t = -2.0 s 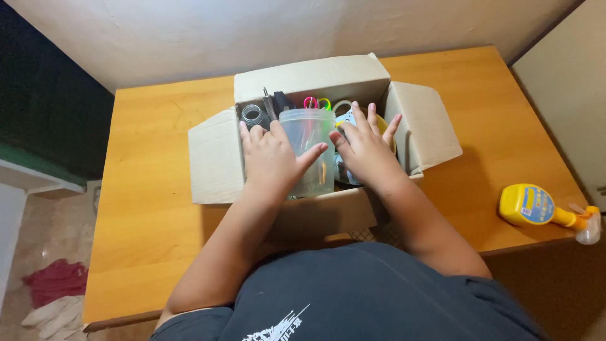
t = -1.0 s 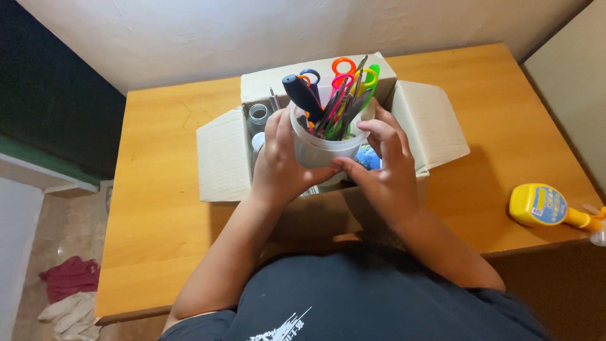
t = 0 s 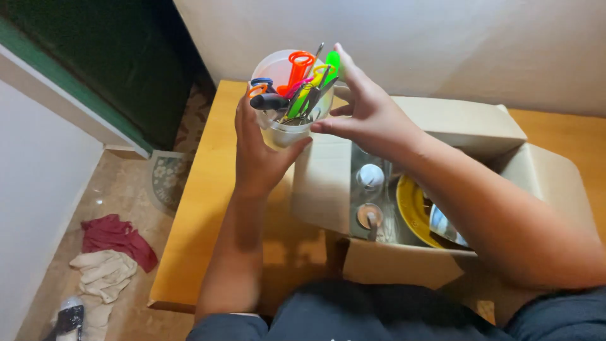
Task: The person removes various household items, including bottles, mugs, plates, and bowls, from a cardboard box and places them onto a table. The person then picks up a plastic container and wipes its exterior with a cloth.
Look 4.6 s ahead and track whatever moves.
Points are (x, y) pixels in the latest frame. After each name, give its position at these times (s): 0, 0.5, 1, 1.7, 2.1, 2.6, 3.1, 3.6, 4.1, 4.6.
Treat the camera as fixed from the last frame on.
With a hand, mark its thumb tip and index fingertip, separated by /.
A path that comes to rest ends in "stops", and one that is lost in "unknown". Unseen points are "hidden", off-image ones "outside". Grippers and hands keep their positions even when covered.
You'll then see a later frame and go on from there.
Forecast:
translucent plastic container of utensils: (292, 99) (265, 99) stops
open cardboard box: (436, 197) (436, 197) (436, 197) (427, 196) (450, 197) (458, 197) stops
frosted glass bottle without cap: (371, 152) (371, 152) (371, 152) (371, 152) (371, 152) (383, 160) (421, 122) (325, 90) (307, 88) (307, 91)
metal whisk: (424, 157) (424, 157) (424, 157) (424, 157) (435, 186) (409, 191) stops
left hand: (309, 141)/(254, 91) (291, 126)/(243, 91) (281, 124)/(246, 89) (354, 162)/(355, 124) (387, 170)/(389, 138) (385, 161)/(389, 142) (427, 149)/(404, 104) (326, 125)/(307, 107) (325, 130)/(305, 108) (317, 116)/(323, 107)
right hand: (317, 129)/(330, 50) (283, 117)/(284, 72) (329, 82)/(326, 41) (512, 187)/(517, 154) (436, 152)/(427, 137) (395, 164)/(395, 154) (450, 117)/(460, 100) (338, 76)/(343, 67) (313, 78)/(317, 72) (377, 143)/(378, 137)

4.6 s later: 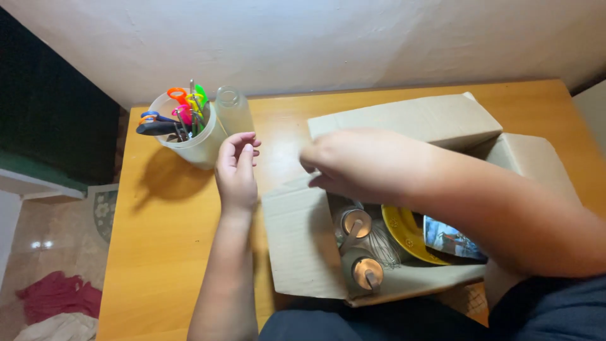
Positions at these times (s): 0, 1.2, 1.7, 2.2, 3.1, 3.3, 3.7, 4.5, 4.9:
clear glass bottle with silver cap and strap: (352, 224) (317, 114) (263, 114) stops
printed glass bottle with silver cap and strap: (363, 269) (363, 269) (363, 269) (363, 269) (355, 237) (367, 254) (324, 119) (299, 117) (298, 113)
left hand: (250, 147)/(253, 135) (312, 164)/(287, 142) (291, 165)/(269, 135) (287, 161)/(273, 132) (351, 212)/(359, 202) (328, 216)/(331, 188) (311, 175)/(291, 146) (315, 168)/(303, 135) (316, 167)/(314, 134)
right hand: (316, 182)/(317, 171) (331, 103)/(332, 58) (262, 107)/(266, 89) (274, 122)/(267, 64) (372, 280)/(360, 265) (390, 273)/(383, 238) (325, 94)/(338, 53) (300, 114)/(303, 94) (317, 114)/(307, 71)

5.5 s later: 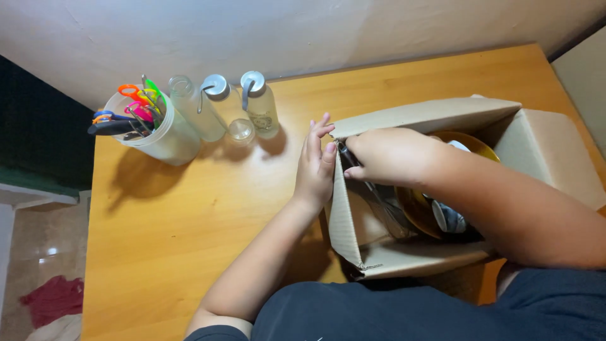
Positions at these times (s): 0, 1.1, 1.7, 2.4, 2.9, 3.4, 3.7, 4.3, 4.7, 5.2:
metal whisk: (377, 194) (395, 86) (248, 139) (250, 146) stops
clear drinking glass: (334, 167) (334, 167) (334, 167) (334, 167) (365, 155) (370, 167) (372, 172) (294, 164) (180, 183) (169, 171)
left hand: (334, 145)/(336, 129) (318, 152)/(320, 117) (192, 161)/(189, 150) (222, 155)/(188, 151) (361, 177)/(363, 179) (349, 178)/(351, 159) (357, 178)/(359, 160) (329, 178)/(261, 140) (204, 182)/(149, 177) (195, 175)/(140, 167)
right hand: (353, 172)/(363, 160) (442, 18)/(432, 27) (316, 132)/(306, 100) (333, 136)/(315, 103) (380, 154)/(397, 153) (381, 162)/(397, 159) (375, 161)/(401, 170) (361, 152)/(338, 153) (326, 205)/(309, 179) (329, 204)/(306, 172)

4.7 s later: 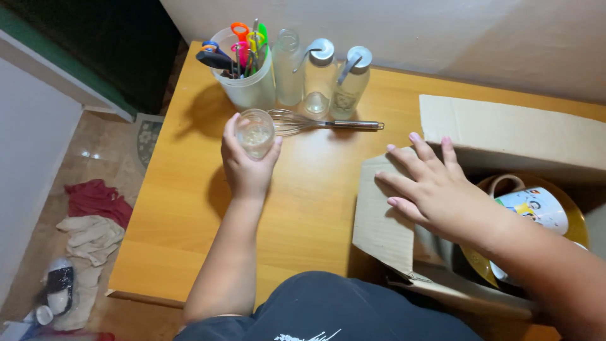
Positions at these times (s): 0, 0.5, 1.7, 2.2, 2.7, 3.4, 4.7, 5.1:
clear drinking glass: (255, 133) (243, 119) (259, 119) stops
white mug with colorful cartoon print: (530, 210) (530, 210) (537, 214) outside (196, 137) (220, 107) stops
white mug with blue landscape print: (507, 273) (507, 273) (560, 262) (552, 261) (417, 224) (228, 171) (211, 145) (211, 145)
amber plate with embossed flowers: (521, 232) (521, 232) (521, 232) (521, 232) (521, 232) (521, 232) (521, 232) (524, 213)
left hand: (279, 140)/(236, 117) (266, 131)/(223, 105) (568, 230)/(545, 190) (589, 280)/(595, 195) (227, 156)/(181, 139) (172, 135)/(159, 117) (480, 219)/(479, 200) (491, 193)/(461, 184)
right hand: (393, 204)/(383, 173) (401, 204)/(387, 165) (582, 260)/outside (577, 272)/(576, 275) unknown

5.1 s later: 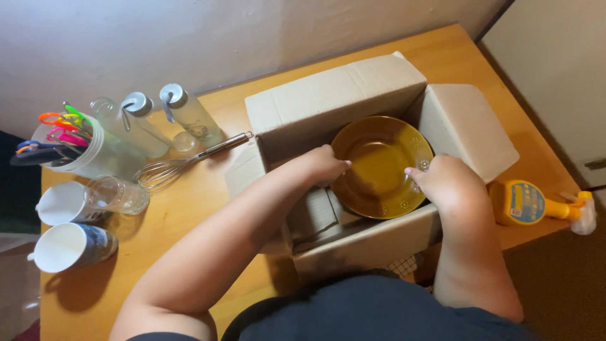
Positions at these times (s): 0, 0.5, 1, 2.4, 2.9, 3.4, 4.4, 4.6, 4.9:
amber plate with embossed flowers: (382, 167) (382, 168) (247, 170) (195, 226) (193, 229) stops
green glass scalloped bowl: hidden hidden (371, 184) (371, 184) (371, 184) (371, 184) (377, 174) (380, 173) (382, 182)
left hand: (345, 165)/(327, 167) (322, 160)/(322, 162) (167, 192)/(164, 171) (155, 243)/(155, 241) (153, 245)/(153, 243) (155, 252)/(125, 245) (330, 162)/(328, 164) (335, 164)/(329, 162) (343, 174)/(341, 172)
right hand: (411, 172)/(437, 181) (434, 162)/(448, 173) (325, 153)/(325, 150) unknown

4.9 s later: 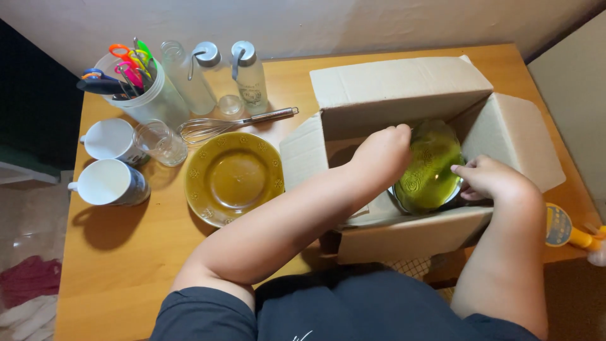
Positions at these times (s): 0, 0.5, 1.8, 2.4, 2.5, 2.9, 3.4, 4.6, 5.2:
green glass scalloped bowl: (426, 167) (387, 115) (244, 177) (245, 178) (245, 177) (242, 179) (237, 171) stops
white plate with leaf print: (404, 166) (404, 166) (404, 166) (404, 166) (404, 166) (404, 166) (404, 166) (425, 155) (454, 128)
left hand: (401, 147)/(399, 145) (324, 127)/(322, 113) (198, 188)/(190, 171) (202, 192)/(192, 173) (201, 193)/(191, 173) (205, 185)/(194, 161) (221, 195)/(210, 179) (403, 157)/(385, 158) (434, 132)/(437, 123)
right hand: (458, 168)/(463, 179) (431, 124)/(445, 106) (272, 155)/(283, 145) (280, 156)/(286, 144) (280, 156)/(285, 144) (269, 147)/(274, 139) (402, 95)/(410, 75) (440, 155)/(455, 171) (459, 142)/(472, 150)

